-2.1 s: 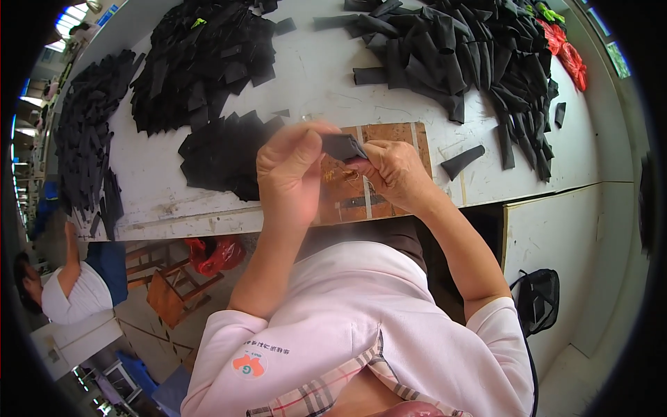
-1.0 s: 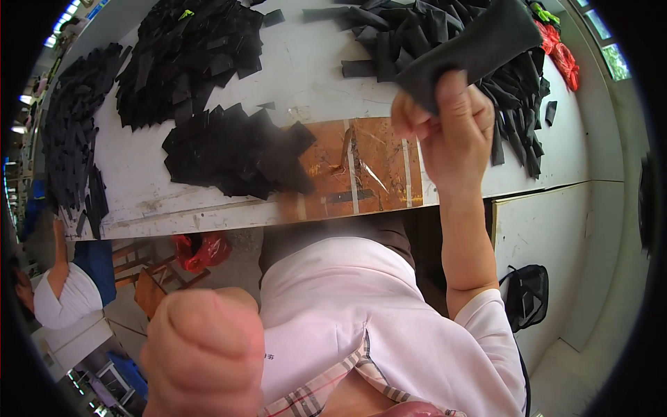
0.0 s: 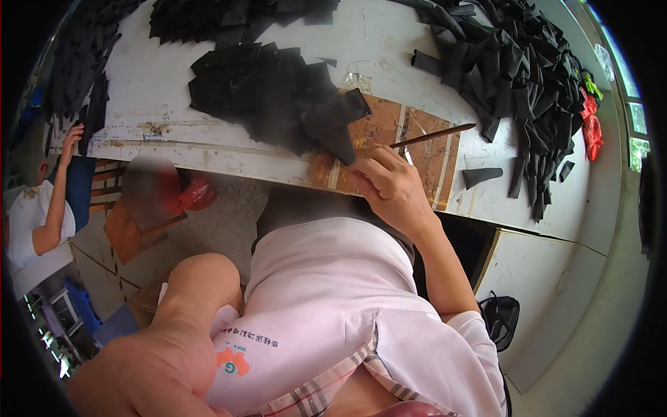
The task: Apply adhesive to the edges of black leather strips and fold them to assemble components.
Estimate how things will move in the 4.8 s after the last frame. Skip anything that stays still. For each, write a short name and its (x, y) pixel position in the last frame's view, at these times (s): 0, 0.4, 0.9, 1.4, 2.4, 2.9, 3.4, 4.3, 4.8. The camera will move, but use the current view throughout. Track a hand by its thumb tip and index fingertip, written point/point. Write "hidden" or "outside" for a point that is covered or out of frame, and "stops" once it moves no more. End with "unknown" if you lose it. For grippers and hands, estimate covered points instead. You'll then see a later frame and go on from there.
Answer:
black leather sleeve: (336, 141) (338, 147) (359, 173) (352, 191) (379, 133) (395, 200) (438, 162) (416, 97) (436, 132)
right hand: (366, 167)/(363, 159) (331, 123)/(326, 121) (372, 149)/(368, 146) (367, 175)/(364, 172) (381, 174)/(382, 168) (409, 173)/(397, 181) (447, 149)/(449, 153) (417, 149)/(431, 129) (411, 156)/(412, 151)

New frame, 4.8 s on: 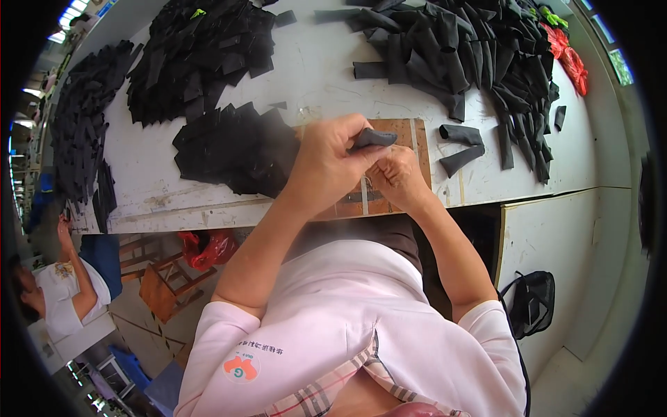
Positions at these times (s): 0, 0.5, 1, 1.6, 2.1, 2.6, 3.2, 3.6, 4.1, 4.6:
black leather sleeve: (370, 139) (344, 141) (443, 103) hidden hidden hidden hidden hidden hidden hidden
black leather sleeve: hidden hidden hidden hidden (226, 136) (319, 191) (347, 197) (340, 191) (320, 180) (317, 171)
left hand: (381, 152)/(376, 149) (314, 125)/(329, 122) (321, 169)/(321, 167) (316, 166)/(316, 161) (245, 148)/(241, 144) (305, 175)/(308, 179) (317, 220)/(321, 201) (321, 212)/(323, 199) (328, 204)/(326, 201) (319, 206)/(318, 190)
right hand: (364, 168)/(362, 164) (352, 160)/(371, 161) (429, 112)/(431, 108) outside (409, 126)/(395, 123) (320, 208)/(312, 203) (364, 179)/(352, 184) (355, 174)/(344, 186) (333, 212)/(337, 197) (336, 201)/(338, 201)

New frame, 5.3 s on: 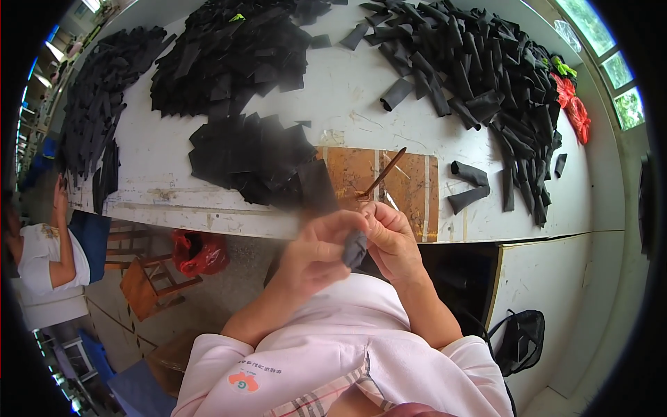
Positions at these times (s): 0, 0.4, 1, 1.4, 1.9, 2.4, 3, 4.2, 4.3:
black leather sleeve: (354, 248) (370, 212) (385, 169) (376, 152) (397, 166) (373, 162) (531, 57) hidden hidden
left hand: (342, 247)/(356, 215) (364, 213)/(366, 201) (372, 167)/(372, 152) (372, 160)/(375, 145) (406, 173)/(402, 169) (361, 152)/(367, 147) (315, 126)/(318, 123) (294, 93)/(295, 89) (293, 94)/(294, 90)
right hand: (368, 213)/(363, 226) (379, 204)/(385, 210) (393, 160)/(387, 180) (384, 186)/(397, 161) (386, 189)/(391, 184) (372, 187)/(390, 188) (528, 80)/(506, 123) outside outside

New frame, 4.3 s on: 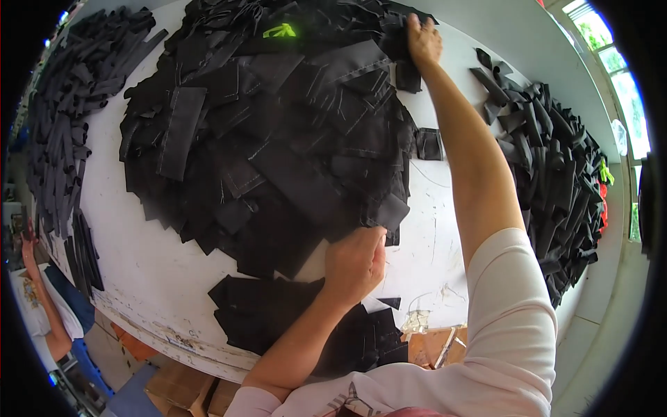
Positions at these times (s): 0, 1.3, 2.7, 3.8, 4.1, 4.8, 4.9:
bunch of black leather pieces: (399, 38) (384, 25) (384, 25) hidden hidden hidden hidden
left hand: (377, 238)/(380, 233) (381, 232)/(383, 227) (382, 226)/(381, 222) (391, 223)/(391, 222) (378, 220)/(377, 221) (373, 202)/(369, 195) (383, 230)/(378, 220)
right hand: (406, 18)/(427, 21) (436, 63)/(444, 49) (425, 128)/(428, 128) (428, 22)/(440, 8) (467, 114)/(461, 90) (504, 405)/(506, 392) outside/(479, 405)

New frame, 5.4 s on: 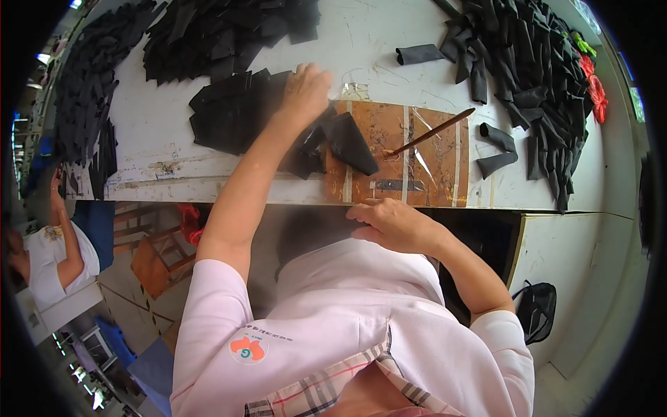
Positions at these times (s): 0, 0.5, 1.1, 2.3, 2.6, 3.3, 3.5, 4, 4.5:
black leather sleeve: (351, 144) (341, 138) (339, 138) (361, 149) (361, 149) (361, 149) (362, 149) (384, 198) (394, 207)
white paper sheet: hidden hidden (301, 113) (433, 205) (432, 228) (467, 250) (444, 222) hidden hidden
left hand: (323, 88)/(322, 82) (327, 114)/(317, 102) (299, 82)/(298, 91) (413, 266)/(413, 261) (390, 247)/(392, 242) (363, 193)/(363, 189) (364, 162)/(363, 147) (374, 201)/(381, 189) (366, 176)/(377, 179)
right hand: (359, 238)/(355, 222) (345, 162)/(351, 139) (346, 161)/(350, 141) (425, 190)/(408, 200) (451, 213)/(447, 214) (482, 247)/(481, 250) (470, 240)/(479, 230) (393, 206)/(403, 182) (407, 203)/(409, 197)

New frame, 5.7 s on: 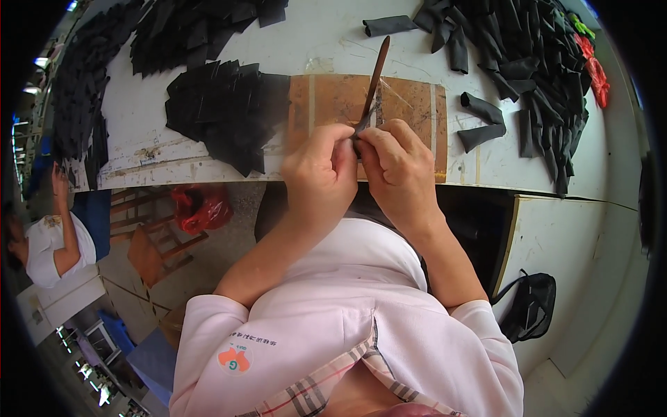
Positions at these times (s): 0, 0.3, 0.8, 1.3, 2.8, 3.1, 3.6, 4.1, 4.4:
black leather sleeve: (360, 133) (362, 145) (354, 129) (361, 125) (337, 49) (372, 57) (358, 65) hidden hidden
black leather sleeve: hidden hidden hidden hidden hidden hidden hidden (276, 97) (290, 77)
left hand: (345, 141)/(348, 133) (350, 144)/(349, 126) (332, 137)/(334, 129) (355, 144)/(350, 128) (344, 69)/(352, 51) (393, 77)/(393, 70) (327, 44)/(354, 39) (272, 126)/(263, 113) (285, 93)/(283, 88)
right hand: (359, 145)/(365, 136) (372, 144)/(371, 139) (355, 132)/(358, 148) (371, 133)/(380, 130) (356, 109)/(382, 86) (371, 108)/(383, 109) (371, 102)/(374, 96) (470, 9)/(431, 22) (397, 107)/(385, 126)

